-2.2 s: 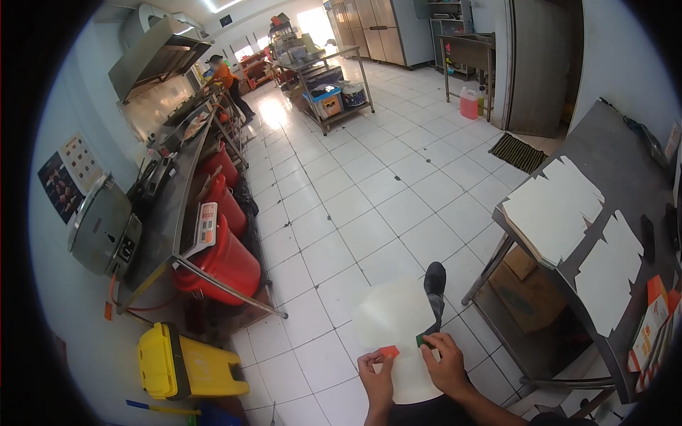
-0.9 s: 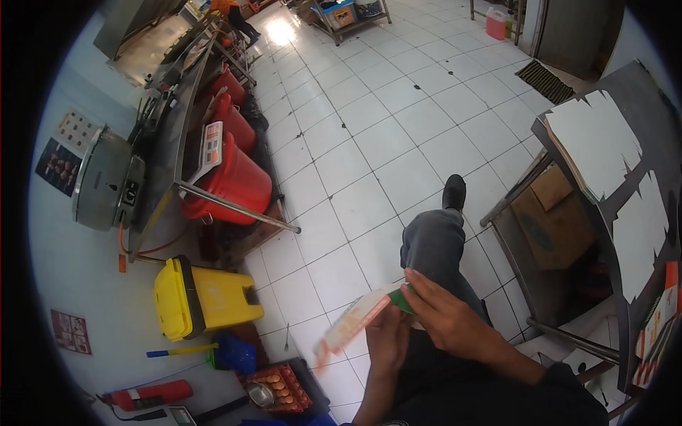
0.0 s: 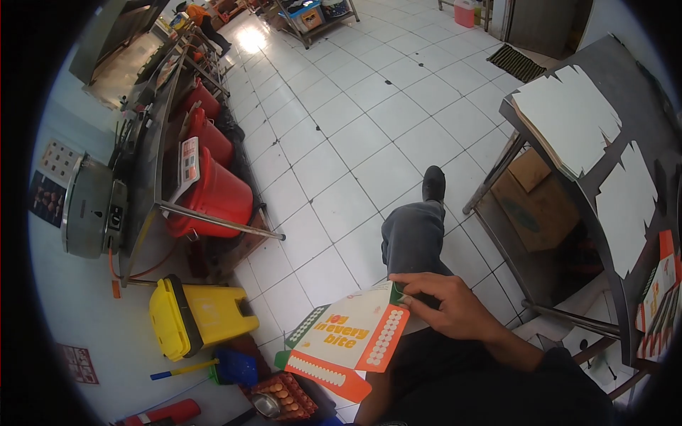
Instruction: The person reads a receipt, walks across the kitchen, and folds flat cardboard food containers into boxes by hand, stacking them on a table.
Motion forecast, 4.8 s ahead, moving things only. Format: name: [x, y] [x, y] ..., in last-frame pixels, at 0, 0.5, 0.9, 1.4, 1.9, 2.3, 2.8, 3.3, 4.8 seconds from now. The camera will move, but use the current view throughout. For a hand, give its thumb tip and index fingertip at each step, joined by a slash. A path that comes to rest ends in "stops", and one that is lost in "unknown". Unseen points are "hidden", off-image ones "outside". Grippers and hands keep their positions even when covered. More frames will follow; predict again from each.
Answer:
orange, green and white printed cardboard food box: [346, 339] [371, 333] [363, 309] [394, 284] [423, 270] [439, 274] [450, 290] [447, 283] [408, 300]
left hand: [381, 308]/[381, 289] [388, 299]/[387, 284] [387, 296]/[389, 282] [367, 298]/[339, 280] [366, 297]/[345, 283] [391, 305]/[383, 296] [387, 300]/[388, 294] [391, 298]/[390, 294] [393, 288]/[383, 276]
right hand: [407, 302]/[404, 295] [412, 299]/[405, 289] [401, 307]/[396, 288] [425, 267]/[422, 257] [375, 316]/[371, 300] [408, 294]/[401, 282] [413, 295]/[412, 281] [406, 302]/[409, 282] [423, 277]/[410, 259]

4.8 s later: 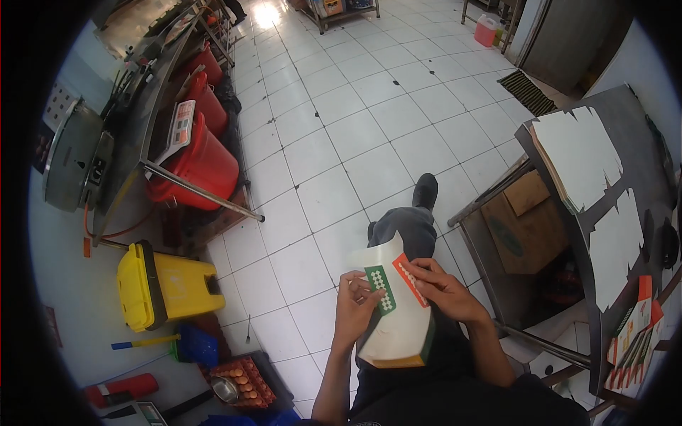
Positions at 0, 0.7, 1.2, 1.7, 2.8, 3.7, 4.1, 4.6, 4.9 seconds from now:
orange, green and white printed cardboard food box: [396, 306] [409, 301] [404, 305] [414, 316] [405, 326] [406, 330] [408, 330] [415, 324] [414, 312]
left hand: [380, 291]/[372, 277] [389, 280]/[359, 254] [388, 264]/[384, 254] [385, 273]/[388, 267] [395, 294]/[388, 285] [394, 297]/[398, 296] [402, 305]/[399, 301] [422, 312]/[419, 296] [371, 298]/[364, 282]
right hand: [417, 284]/[405, 264] [420, 269]/[445, 230] [421, 267]/[426, 243] [426, 265]/[424, 259] [413, 306]/[415, 299] [417, 301]/[415, 293] [412, 302]/[412, 294] [432, 288]/[432, 280] [444, 270]/[449, 269]

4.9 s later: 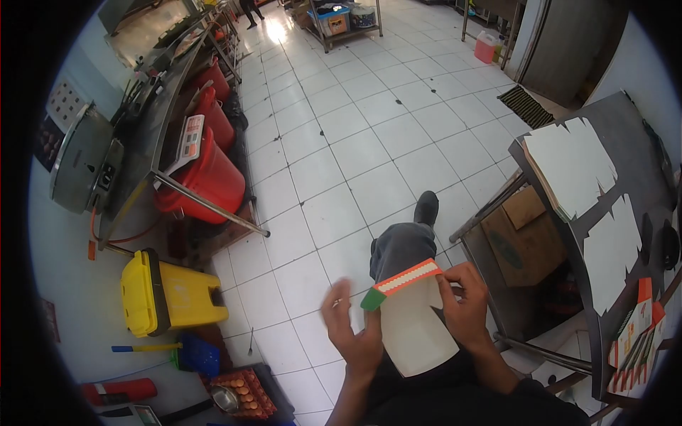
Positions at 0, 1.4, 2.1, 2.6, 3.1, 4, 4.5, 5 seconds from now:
orange, green and white printed cardboard food box: [412, 317] [425, 310] [425, 305] [420, 305] [429, 303] [394, 333] [415, 354] [416, 318]
left hand: [372, 304]/[366, 288] [393, 319]/[390, 314] [398, 315]/[396, 306] [393, 311]/[393, 302] [419, 317]/[391, 324] [363, 295]/[355, 306] [355, 295]/[381, 300] [385, 318]/[385, 309]
right hand: [441, 278]/[445, 276] [408, 315]/[406, 308] [412, 311]/[411, 304] [409, 308]/[406, 298] [410, 314]/[408, 308] [429, 295]/[424, 277] [408, 298]/[399, 296] [446, 272]/[433, 286]

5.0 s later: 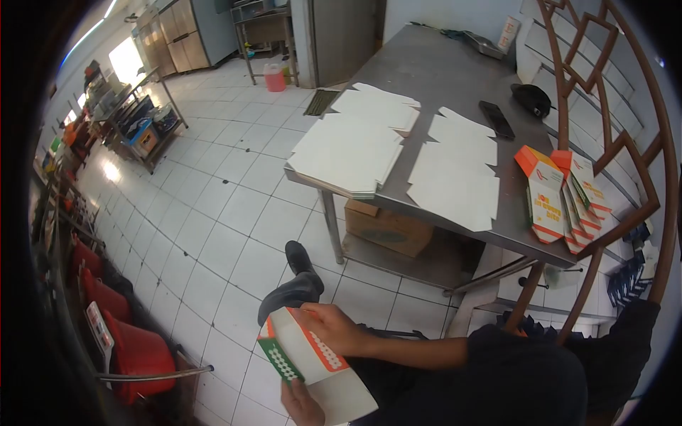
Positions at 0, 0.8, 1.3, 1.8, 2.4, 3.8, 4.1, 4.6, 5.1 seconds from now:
orange, green and white printed cardboard food box: [314, 367] [356, 271] [545, 173] [536, 183] [393, 301] [350, 343] [341, 305] [318, 313] [306, 295]
left hand: [295, 382]/[295, 374] [315, 330]/[324, 316] [354, 326]/[354, 321] [358, 325]/[355, 320] [293, 336]/[332, 301] [360, 383]/[369, 353] [350, 367]/[340, 347] [360, 360]/[355, 331] [341, 351]/[325, 328]
right hand: [293, 324]/[299, 338] [409, 282]/[396, 241] [540, 161]/[561, 144] [539, 181]/[560, 158] [456, 317]/[417, 255] [360, 336]/[325, 294] [357, 262]/[332, 261] [331, 269]/[304, 266] [316, 278]/[305, 260]

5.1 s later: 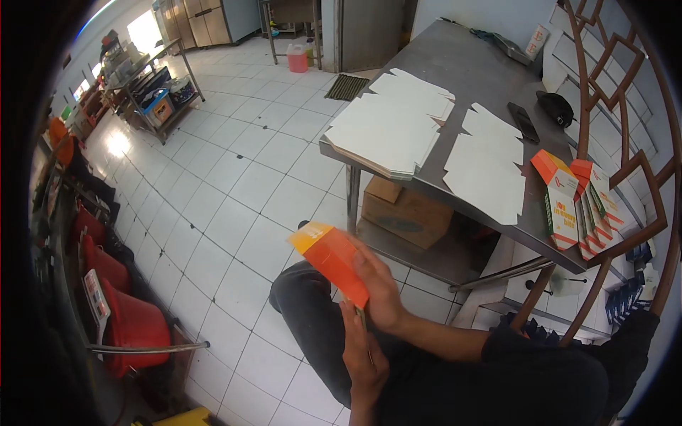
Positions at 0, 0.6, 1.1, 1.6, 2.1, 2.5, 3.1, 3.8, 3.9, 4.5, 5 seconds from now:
orange, green and white printed cardboard food box: [341, 272] [337, 291] [557, 182] [550, 181] [558, 183] stops
white-backed cardboard food box blank: [487, 165] [487, 165] [487, 165] [487, 165] [484, 155] [474, 172] [475, 197] [335, 245] [291, 302] [285, 301] [276, 312]
white-backed cardboard food box blank: hidden hidden hidden hidden hidden hidden [503, 156] [482, 148] stops
left hand: [366, 333]/[353, 308] [425, 348]/[385, 305] [429, 315]/[415, 295] [425, 313]/[412, 296] [421, 312]/[411, 298] [468, 259]/[456, 239] [477, 202]/[456, 203] [307, 319]/[323, 300] [298, 349]/[305, 339] [302, 337]/[273, 337] [309, 366]/[300, 369]
right hand: [354, 254]/[338, 235] [344, 295]/[340, 243] [548, 158]/[567, 147] [536, 171]/[560, 161] [480, 213]/[480, 184] [490, 215]/[502, 213] [488, 209]/[492, 226] [393, 336]/[367, 341] [370, 362]/[343, 365] [326, 345]/[319, 328] [343, 355]/[333, 329]

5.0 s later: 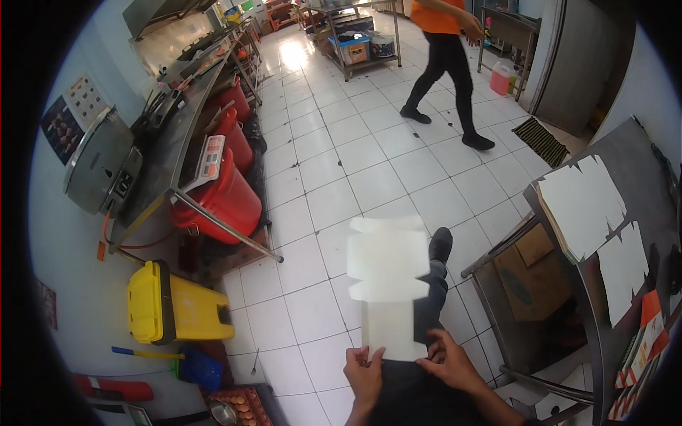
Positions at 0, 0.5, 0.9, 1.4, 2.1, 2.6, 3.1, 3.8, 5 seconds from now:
white-backed cardboard food box blank: [390, 290] [409, 287] [403, 289] [396, 295] [393, 292] [382, 291] [382, 295] [400, 290] [420, 283]
left hand: [383, 350]/[373, 347] [390, 356]/[388, 341] [417, 353]/[422, 332] [433, 350]/[427, 332] [427, 342]/[429, 336] [422, 345]/[419, 338] [424, 345]/[421, 332] [394, 339]/[401, 336] [402, 347]/[399, 342]
right hand: [420, 361]/[428, 336] [417, 351]/[421, 343] [428, 349]/[436, 341] [441, 323]/[451, 315] [431, 331]/[431, 331] [433, 345]/[429, 338] [434, 334]/[434, 327] [410, 354]/[415, 348] [407, 355]/[399, 345]

